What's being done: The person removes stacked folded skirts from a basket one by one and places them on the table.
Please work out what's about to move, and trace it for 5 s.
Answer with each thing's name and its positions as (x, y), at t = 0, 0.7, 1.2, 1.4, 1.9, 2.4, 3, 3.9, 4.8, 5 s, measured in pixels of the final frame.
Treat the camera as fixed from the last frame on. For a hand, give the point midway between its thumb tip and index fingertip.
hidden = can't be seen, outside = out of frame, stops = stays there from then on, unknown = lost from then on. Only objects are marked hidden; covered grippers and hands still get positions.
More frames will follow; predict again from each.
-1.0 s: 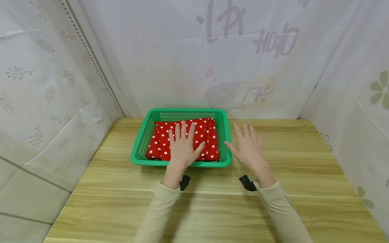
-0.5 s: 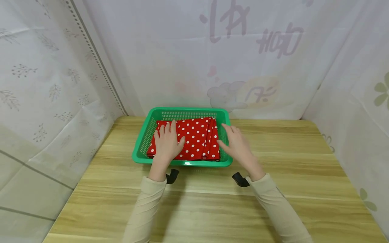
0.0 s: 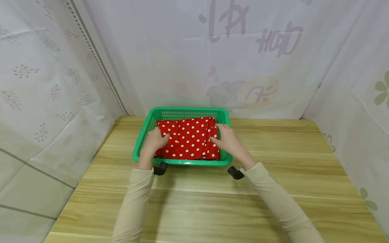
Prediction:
red skirt with white polka dots: (185, 139) (185, 139) (185, 139) (185, 139) (186, 138) (186, 138) (186, 137) (184, 133) (187, 127) (191, 125)
left hand: (160, 134) (156, 141) (157, 140) (155, 138) (156, 135) (156, 135) (156, 135) (154, 128) (154, 120) (157, 118)
right hand: (208, 132) (204, 135) (205, 133) (206, 132) (205, 132) (203, 133) (203, 132) (201, 127) (206, 119) (209, 118)

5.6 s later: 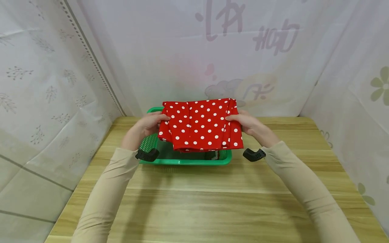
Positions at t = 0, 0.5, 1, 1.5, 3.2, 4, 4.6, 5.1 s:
red skirt with white polka dots: (201, 125) (211, 130) (224, 137) (240, 143) (285, 171) (280, 174) stops
left hand: (165, 116) (173, 120) (183, 127) (200, 131) (251, 162) (242, 164) (238, 163) (242, 161)
right hand: (221, 117) (233, 122) (247, 130) (264, 137) (305, 164) unknown

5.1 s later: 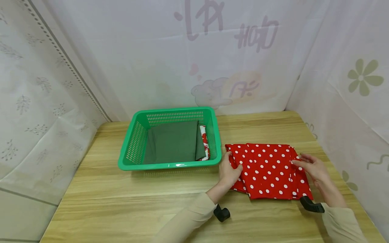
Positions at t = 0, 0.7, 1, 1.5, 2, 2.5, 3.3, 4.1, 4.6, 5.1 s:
left hand: (232, 159) (246, 157) (249, 156) (240, 151) (217, 144) (197, 140) (169, 138) (145, 136) (141, 134) (142, 140)
right hand: (295, 157) (283, 148) (281, 145) (269, 140) (251, 136) (232, 135) (209, 135) (193, 130) stops

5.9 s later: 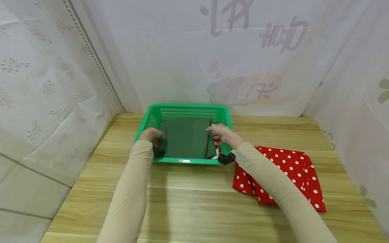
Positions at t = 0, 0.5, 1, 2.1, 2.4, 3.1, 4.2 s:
dark green folded skirt: (187, 138) (186, 138) (186, 138) (185, 138) (185, 138) (183, 136) (195, 126)
left hand: (157, 139) (155, 139) (158, 138) (157, 138) (157, 140) (156, 130) (168, 115)
right hand: (205, 127) (204, 132) (201, 134) (202, 133) (202, 134) (202, 130) (215, 121)

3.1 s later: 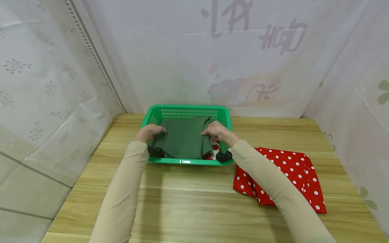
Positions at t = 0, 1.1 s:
dark green folded skirt: (184, 137) (195, 127)
left hand: (157, 131) (169, 116)
right hand: (202, 131) (216, 123)

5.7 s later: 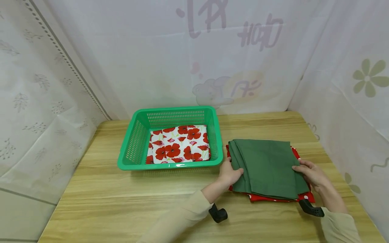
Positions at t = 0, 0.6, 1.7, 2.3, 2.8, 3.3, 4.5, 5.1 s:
left hand: (233, 163) (240, 161) (243, 157) (220, 144) (196, 140) (177, 138) (152, 139) (148, 135)
right hand: (291, 165) (295, 156) (265, 143) (241, 135) (221, 134) (209, 134) (196, 139) (195, 138)

